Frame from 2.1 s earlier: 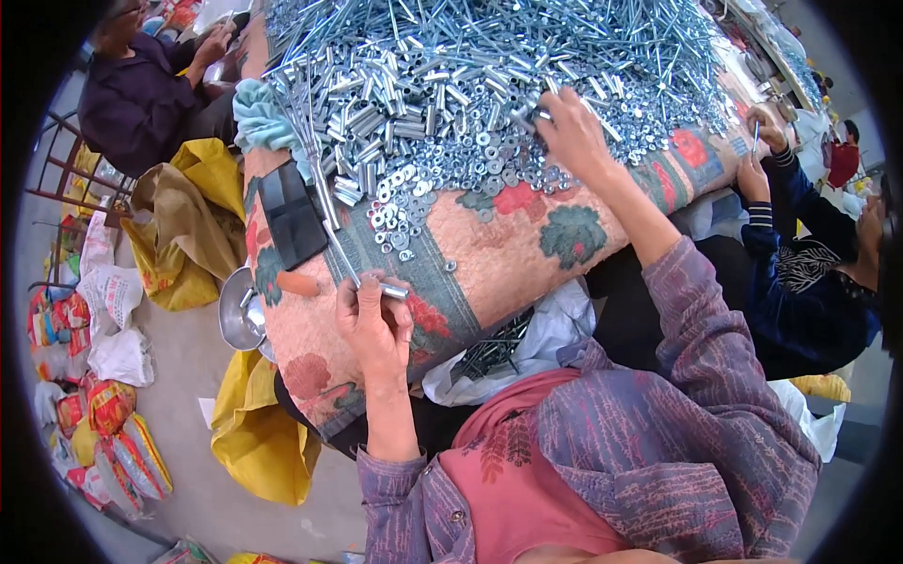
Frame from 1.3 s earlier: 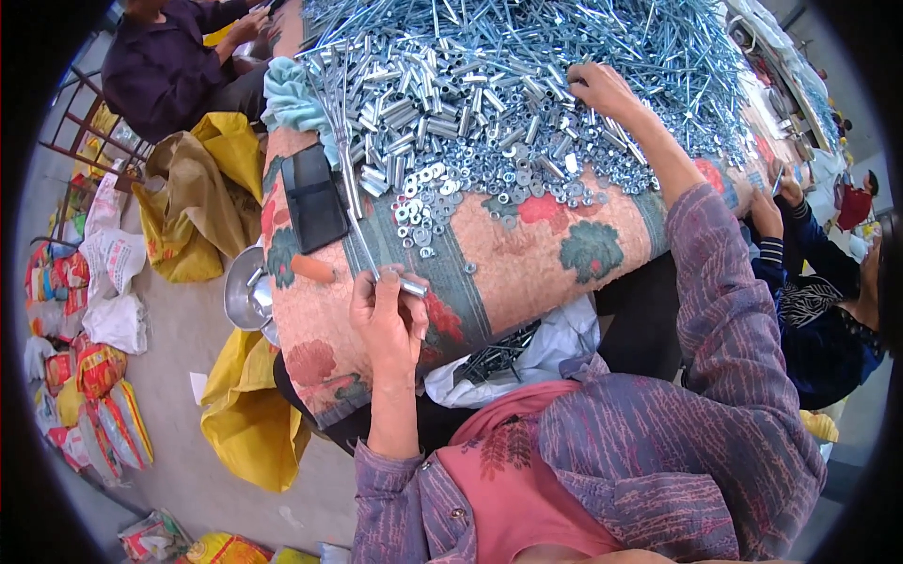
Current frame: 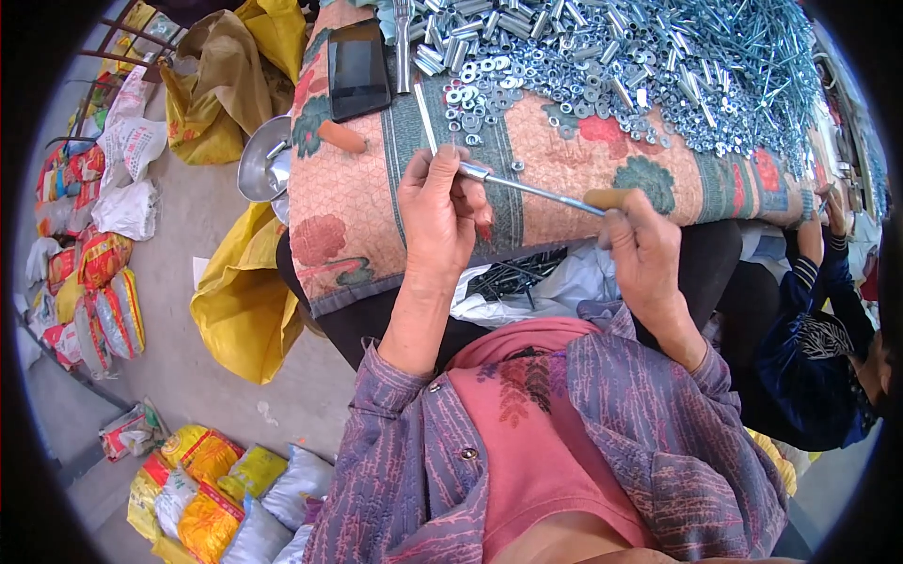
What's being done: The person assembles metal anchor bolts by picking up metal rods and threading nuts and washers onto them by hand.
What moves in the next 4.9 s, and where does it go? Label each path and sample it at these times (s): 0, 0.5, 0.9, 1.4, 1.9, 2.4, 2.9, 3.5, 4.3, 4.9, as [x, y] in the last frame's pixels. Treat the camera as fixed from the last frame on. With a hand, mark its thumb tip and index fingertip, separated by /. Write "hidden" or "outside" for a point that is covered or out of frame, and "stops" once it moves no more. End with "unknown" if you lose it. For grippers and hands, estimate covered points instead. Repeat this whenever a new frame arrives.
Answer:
threaded metal rod with sleeve: [427, 127] [456, 142] [479, 152] [474, 163] [442, 201] [445, 194] [445, 203] [476, 201] [484, 191] [469, 198]
threaded metal rod: [547, 195] [516, 201] [512, 191] [495, 178] [489, 187] [503, 182] [502, 188] [539, 211] [581, 178] [561, 177]
metal anchor sleeve: [473, 171] [493, 175] [520, 197] [509, 219] [496, 222] hidden hidden hidden [544, 207] [525, 206]
small hex nut: [518, 166] [518, 166] [518, 166] [518, 166] [518, 166] [518, 166] [519, 158] [551, 196] [569, 188] [545, 190]
left hand: [446, 149]/[459, 158] [464, 152]/[484, 157] [488, 170]/[509, 167] [484, 182]/[504, 186] [478, 198]/[502, 193] [498, 212]/[506, 216] [496, 215]/[501, 220] [519, 234]/[518, 239] [539, 217]/[534, 218] [519, 219]/[511, 225]
right hand: [609, 213]/[600, 204] [549, 247]/[542, 210] [561, 238]/[555, 218] [546, 210]/[537, 162] [574, 134]/[570, 121] [595, 157]/[596, 143] [524, 160]/[528, 145] [549, 196]/[541, 193] [576, 184]/[563, 175] [583, 187]/[567, 178]

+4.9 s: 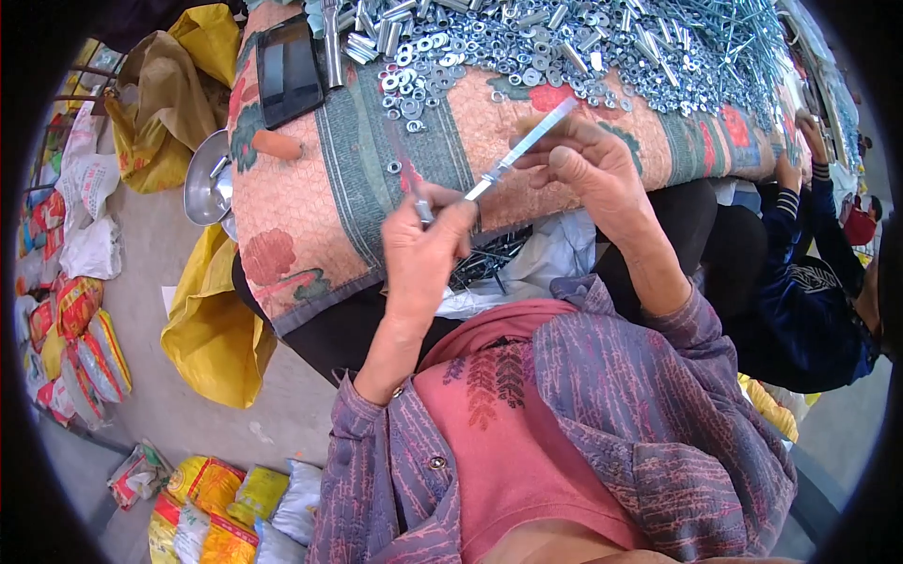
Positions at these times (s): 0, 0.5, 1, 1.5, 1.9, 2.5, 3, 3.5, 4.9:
threaded metal rod with sleeve: [416, 190] [424, 195] [435, 198] [467, 209] [459, 183] [456, 181] [491, 193] [502, 204] [527, 210]
threaded metal rod: [514, 155] [515, 157] [524, 159] [500, 202] hidden hidden hidden hidden hidden
small hex nut: hidden hidden hidden hidden hidden hidden [520, 145] [522, 157] [507, 232]
left hand: [473, 206]/[465, 213] [484, 211]/[476, 221] [490, 211]/[479, 222] [497, 244]/[480, 232] [454, 211]/[481, 213] [455, 213]/[471, 210] [480, 228]/[486, 218] [490, 233]/[511, 235] [508, 237]/[516, 235]
right hand: [539, 163]/[521, 155] [556, 150]/[527, 143] [538, 174]/[520, 160] [545, 116]/[534, 100] [542, 114]/[539, 98] [513, 103]/[518, 94] [524, 147]/[525, 146] [543, 158]/[538, 135] [519, 227]/[514, 211]

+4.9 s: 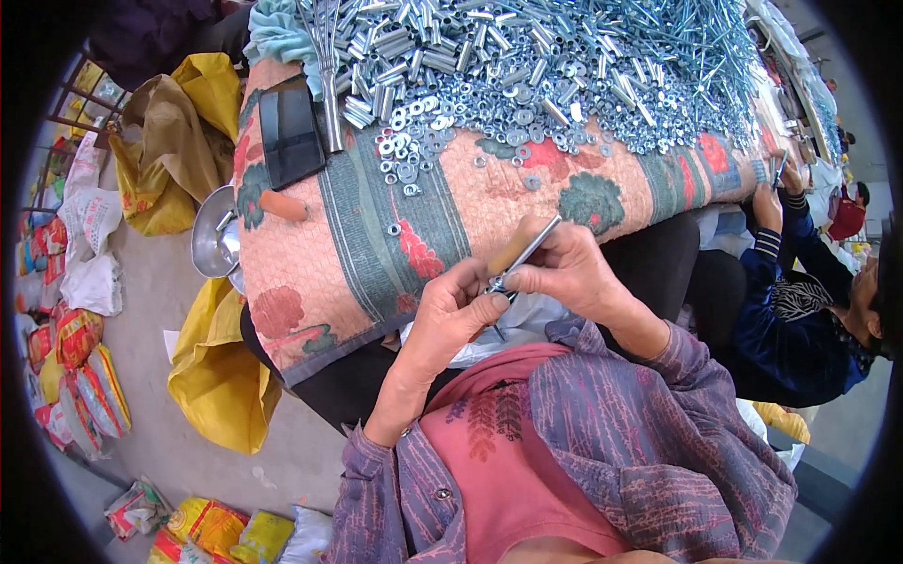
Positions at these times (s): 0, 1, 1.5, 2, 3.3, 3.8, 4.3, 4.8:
threaded metal rod with sleeve: [516, 262] [523, 245] [509, 234] [503, 249] hidden hidden hidden hidden
small hex nut: [499, 283] [507, 269] [497, 263] [490, 278] hidden hidden hidden hidden
bunch of threaded metal rods: hidden hidden hidden hidden outside outside [490, 93] [503, 110]
left hand: [500, 288]/[508, 285] [495, 270]/[500, 281] [488, 262]/[493, 275] [488, 290]/[481, 300] [499, 320]/[490, 303] [505, 190]/[481, 152] [534, 133]/[516, 116] [532, 149]/[520, 131]
right hand: [511, 279]/[505, 264] [537, 217]/[514, 196] [503, 249]/[494, 245] [499, 248]/[504, 248] outside outside [482, 50]/[483, 61] [490, 85]/[484, 81]

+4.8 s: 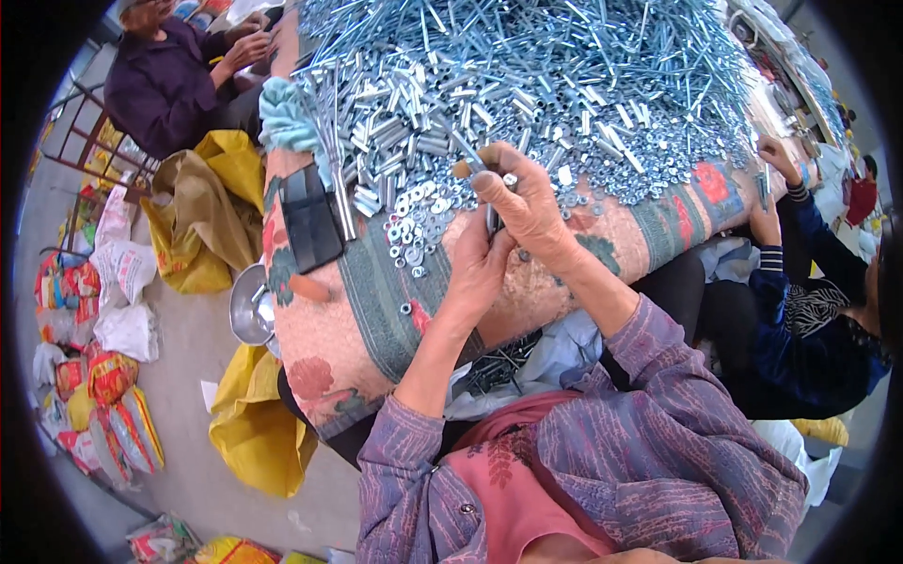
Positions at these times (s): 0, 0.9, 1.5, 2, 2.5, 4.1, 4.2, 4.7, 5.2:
bunch of threaded metal rods: [488, 195] [448, 236] [471, 244] [462, 279] [470, 270] [509, 230] [510, 231] [516, 212] [513, 223]
metal anchor sleeve: hidden hidden hidden hidden hidden [439, 233] [462, 246] [432, 238] [402, 230]
left hand: [521, 225]/[510, 208] [434, 268]/[428, 255] [443, 258]/[434, 248] [464, 295]/[463, 278] [460, 272]/[464, 281] [419, 214]/[434, 219] [439, 223]/[448, 231] [377, 189]/[380, 197] [417, 212]/[421, 218]
right hand: [469, 180]/[468, 171] [530, 186]/[519, 185] [481, 260]/[470, 253] [476, 255]/[450, 234] [489, 256]/[457, 233] [498, 262]/[483, 247] [499, 255]/[484, 245] [507, 220]/[483, 227] [492, 240]/[477, 249]

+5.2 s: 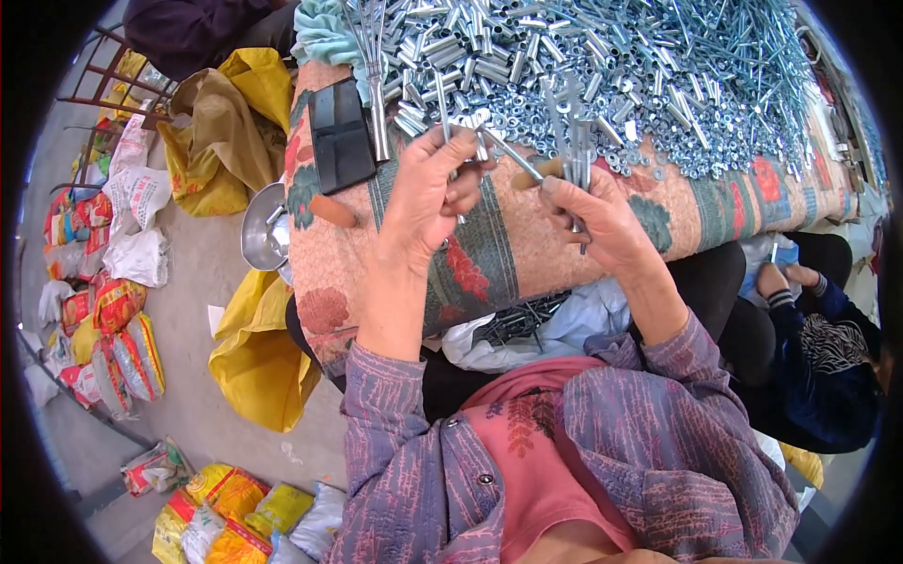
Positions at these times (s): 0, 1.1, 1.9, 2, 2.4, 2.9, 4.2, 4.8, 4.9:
bunch of threaded metal rods: [576, 166] [621, 183] [552, 185] [561, 162] [561, 171] [563, 149] [562, 143] [563, 171] [560, 187]
metal anchor sleeve: [450, 152] hidden [487, 223] [453, 190] hidden hidden hidden hidden hidden
metal anchor sleeve: [480, 144] [500, 184] [495, 187] [459, 160] hidden hidden hidden hidden hidden
left hand: [470, 135]/[474, 142] [485, 180]/[494, 188] [458, 155]/[468, 163] [438, 146]/[458, 150] [443, 103]/[436, 99] [444, 103]/[425, 97] [470, 97]/[451, 104] [459, 124]/[465, 104] [456, 126]/[462, 105]
right hand: [551, 179]/[530, 187] [569, 176]/[552, 166] [528, 182]/[514, 162] [550, 177]/[524, 169] [557, 167]/[531, 175] [557, 170]/[536, 174] [556, 140]/[533, 138] [552, 175]/[532, 157] [550, 190]/[532, 168]

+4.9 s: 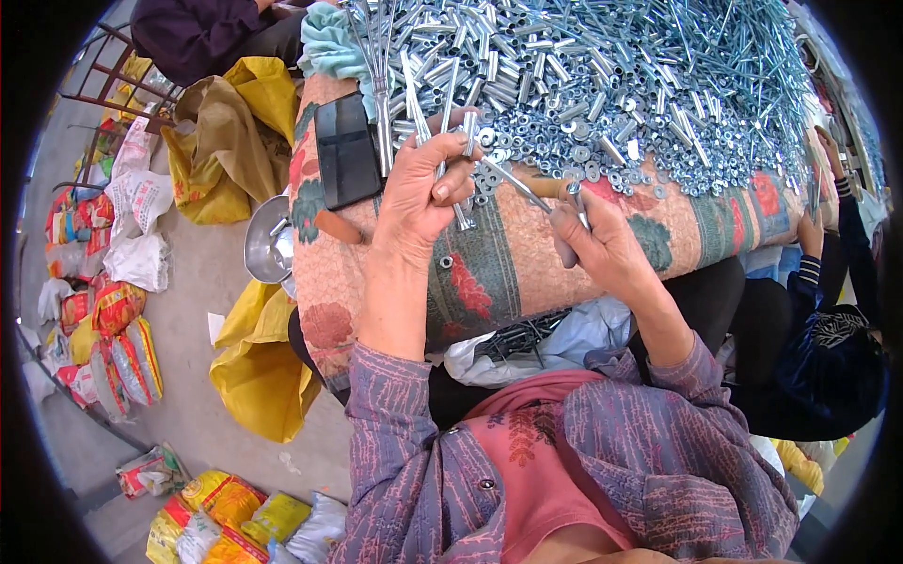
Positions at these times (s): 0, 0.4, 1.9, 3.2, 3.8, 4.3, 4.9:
bunch of threaded metal rods: [564, 206] [561, 210] [480, 87] [490, 242] [492, 257] [503, 254] [503, 252]
left hand: [464, 144]/[470, 123] [478, 152]/[463, 139] [453, 112]/[447, 108] [520, 241]/[533, 252] [510, 246]/[528, 258] [521, 257]/[541, 234] [536, 269]/[540, 263]
right hand: [555, 209]/[537, 187] [554, 217]/[540, 197] [613, 161]/[577, 157] [595, 210]/[570, 175] [568, 195]/[566, 181] [581, 194]/[575, 175] [577, 196]/[579, 187]

